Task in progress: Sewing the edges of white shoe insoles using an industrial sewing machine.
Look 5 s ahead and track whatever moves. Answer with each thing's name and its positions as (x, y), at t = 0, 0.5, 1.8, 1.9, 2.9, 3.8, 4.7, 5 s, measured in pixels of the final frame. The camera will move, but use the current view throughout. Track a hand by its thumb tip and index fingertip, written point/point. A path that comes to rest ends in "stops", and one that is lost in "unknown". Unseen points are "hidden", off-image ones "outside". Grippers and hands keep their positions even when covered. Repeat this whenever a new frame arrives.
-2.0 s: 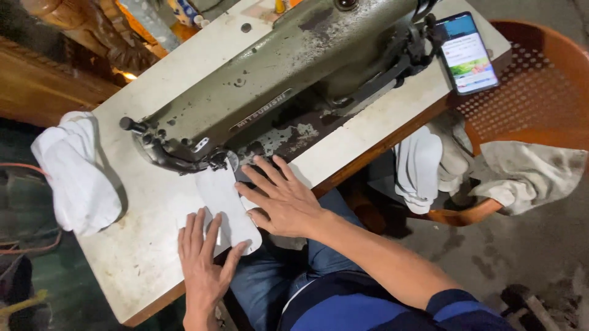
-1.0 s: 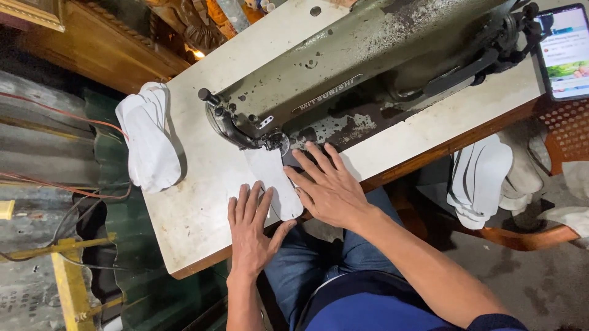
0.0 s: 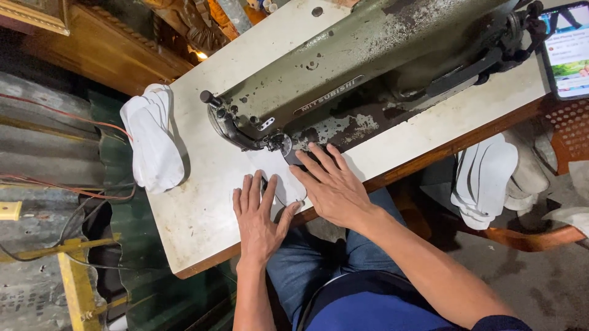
white shoe insole: (270, 167) (270, 163) (273, 156) (270, 152) (260, 139) (254, 122) (236, 144) (234, 153)
left hand: (300, 205)/(277, 178) (301, 196)/(278, 173) (286, 185)/(262, 158) (284, 184)/(261, 157) (243, 156)/(245, 137) (242, 142)/(235, 119) (234, 151)/(228, 133) (237, 178)/(227, 159)
right hand: (307, 186)/(290, 170) (310, 184)/(293, 167) (303, 177)/(291, 165) (302, 177)/(289, 164) (300, 176)/(285, 158) (298, 174)/(282, 155) stops

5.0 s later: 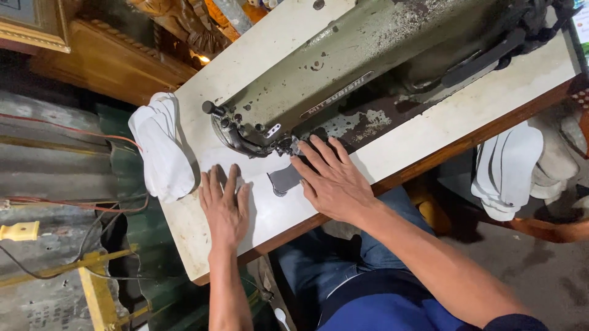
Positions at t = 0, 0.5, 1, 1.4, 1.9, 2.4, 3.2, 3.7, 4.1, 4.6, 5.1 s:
white shoe insole: (241, 161) (247, 181) (254, 188) (269, 196) (284, 197) (289, 196) (289, 190) (290, 184) (287, 182) (285, 178) (281, 173)
left hand: (246, 185)/(235, 166) (256, 211)/(238, 192) (259, 224)/(245, 208) (278, 242)/(254, 227) (295, 246)/(290, 237) (304, 246)/(292, 230) (307, 237)/(294, 223) (304, 233)/(293, 217) (301, 230)/(292, 213) (296, 227)/(289, 210) (289, 223)/(282, 205)

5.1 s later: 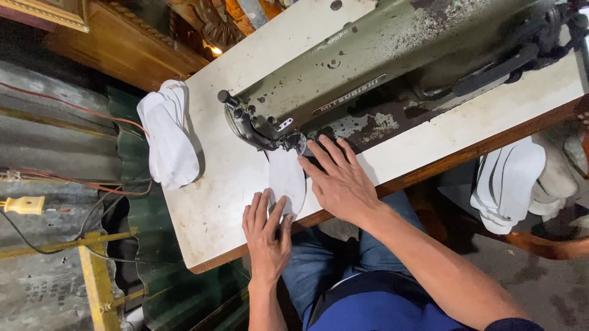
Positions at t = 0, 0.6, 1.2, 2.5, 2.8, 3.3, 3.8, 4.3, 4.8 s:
white shoe insole: (284, 167) (282, 163) (281, 160) (281, 154) (280, 152) (275, 152) (272, 152) (263, 143) (258, 139)
left hand: (288, 217)/(284, 198) (284, 211)/(281, 192) (284, 205)/(279, 187) (288, 192)/(282, 179) (288, 189)/(281, 177) (293, 183)/(277, 155) (293, 177)/(276, 152) (271, 154)/(268, 140) (265, 136)/(261, 120)

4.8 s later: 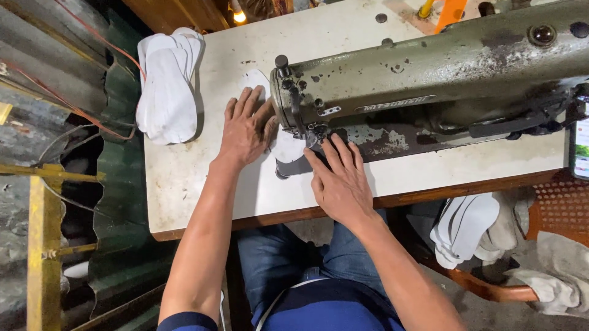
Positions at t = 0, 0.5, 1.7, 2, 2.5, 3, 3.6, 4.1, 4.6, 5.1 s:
white shoe insole: (271, 120) (270, 119) (254, 140) (257, 149) (265, 163) (283, 176) (288, 172) (289, 167) (289, 161) (289, 154)
left hand: (277, 119)/(275, 102) (274, 117)/(269, 99) (245, 168)/(234, 147) (246, 187)/(234, 166) (257, 213)/(242, 194) (290, 239)/(284, 221) (295, 228)/(289, 207) (301, 221)/(295, 201) (306, 213)/(301, 192) (309, 207)/(302, 187)

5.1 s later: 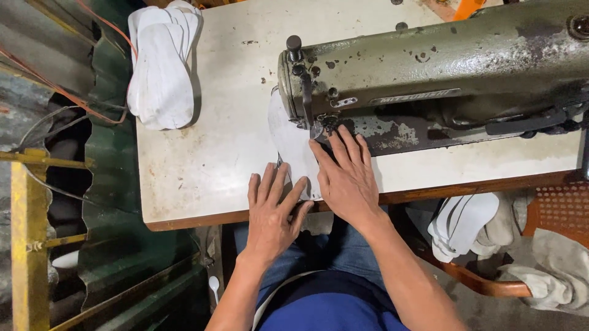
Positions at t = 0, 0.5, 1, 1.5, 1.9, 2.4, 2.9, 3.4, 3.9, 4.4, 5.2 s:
white shoe insole: (294, 145) (296, 139) (293, 137) (284, 128) (285, 126) (282, 118) (284, 107) (294, 97) (282, 92) (272, 108) (283, 156)
left hand: (312, 202)/(306, 180) (311, 193)/(304, 171) (308, 184)/(301, 163) (300, 175)/(290, 155) (300, 167)/(290, 147) (292, 162)/(287, 137) (293, 154)/(289, 128) (282, 129)/(284, 111) (268, 120)/(271, 92) (266, 124)/(263, 106) (285, 193)/(274, 168)

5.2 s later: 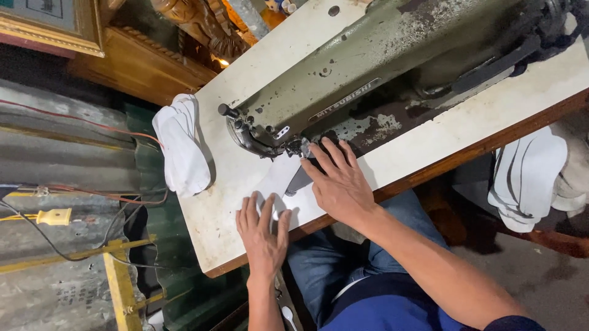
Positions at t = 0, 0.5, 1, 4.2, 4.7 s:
white shoe insole: (274, 184) (283, 197) (301, 197) (291, 164) (289, 161)
left hand: (288, 214)/(273, 196) (294, 237)/(273, 219) (319, 246)/(302, 227) (345, 277)/(352, 260) (299, 205)/(286, 185)

